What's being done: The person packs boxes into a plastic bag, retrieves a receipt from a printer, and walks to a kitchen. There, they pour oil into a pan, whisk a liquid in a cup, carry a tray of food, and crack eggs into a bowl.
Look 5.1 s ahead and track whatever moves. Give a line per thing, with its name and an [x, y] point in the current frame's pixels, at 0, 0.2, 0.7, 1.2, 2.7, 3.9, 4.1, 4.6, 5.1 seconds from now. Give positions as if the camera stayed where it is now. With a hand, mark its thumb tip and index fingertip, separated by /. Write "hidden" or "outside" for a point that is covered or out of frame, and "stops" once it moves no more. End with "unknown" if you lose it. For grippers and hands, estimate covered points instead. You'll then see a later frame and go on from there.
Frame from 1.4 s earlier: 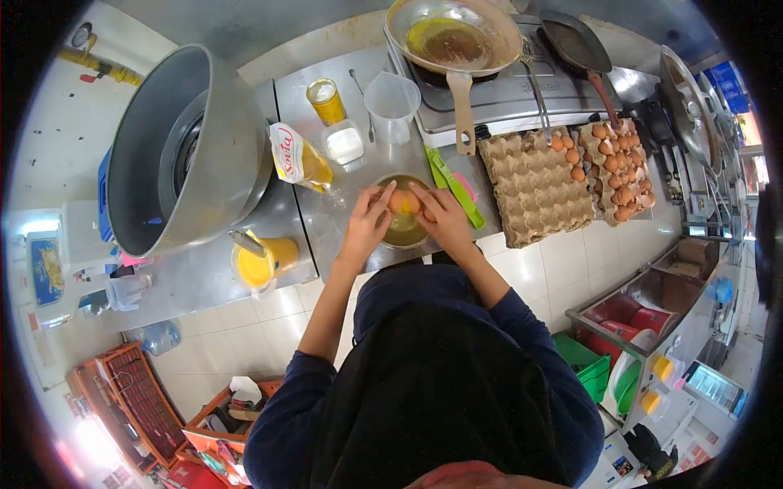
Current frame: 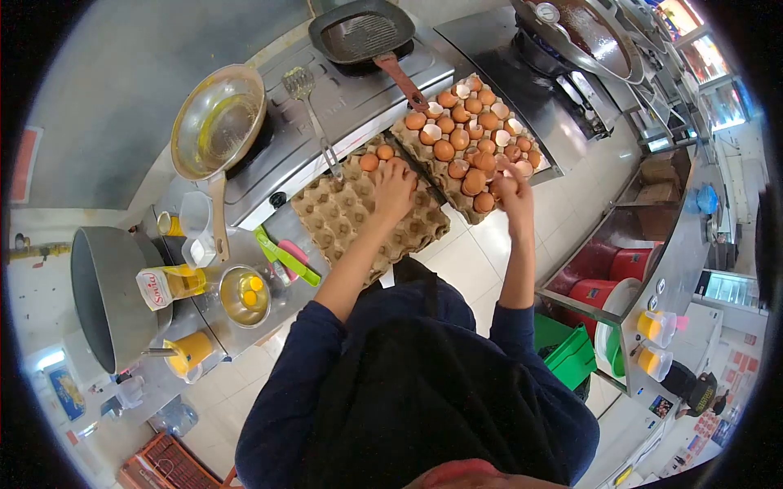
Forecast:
brown egg: hidden hidden [349, 221] [221, 309] [200, 324] [252, 286] [371, 208] hidden hidden
brown egg: hidden [479, 208] [385, 230] [242, 298] [234, 307] [290, 277] [407, 212] [498, 140] [401, 214]
left hand: [408, 189]/[410, 167] [415, 200]/[419, 178] [345, 209]/[357, 207] [230, 292]/[244, 286] [229, 317]/[217, 300] [262, 282]/[269, 272] [284, 265]/[289, 255] [329, 256]/[324, 236] [246, 307]/[242, 300]
right hand: [500, 175]/[500, 165] [488, 197]/[476, 190] [378, 241]/[388, 213] [245, 304]/[231, 282] [227, 315]/[221, 294] [275, 285]/[280, 260] [382, 207]/[402, 185] [472, 134]/[484, 122] [385, 212]/[384, 194]

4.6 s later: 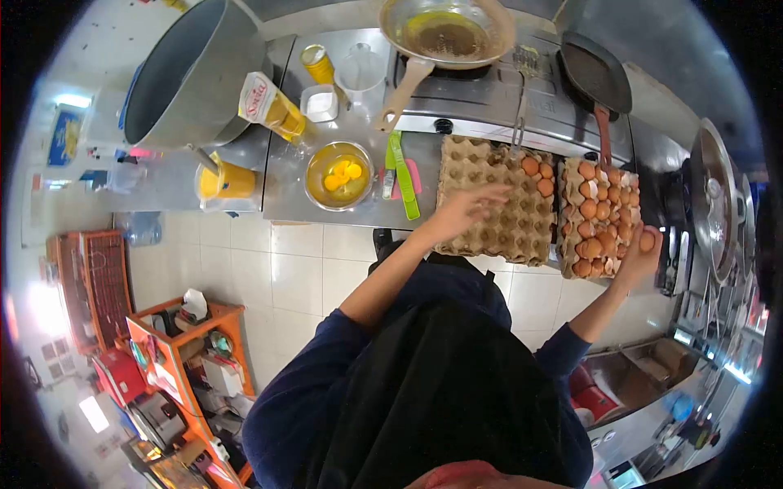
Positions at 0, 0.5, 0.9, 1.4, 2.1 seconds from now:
brown egg: [646, 241] [556, 229] [517, 236] [526, 267] [566, 273]
left hand: [492, 213]/[500, 194] [342, 186]/[346, 178] [337, 183]/[339, 182] [406, 205]/[406, 196] [387, 183]/[387, 173]
right hand: [636, 222]/[646, 222] [545, 217]/[556, 205] [507, 220]/[520, 212] [521, 251]/[533, 245] [558, 258]/[568, 252]

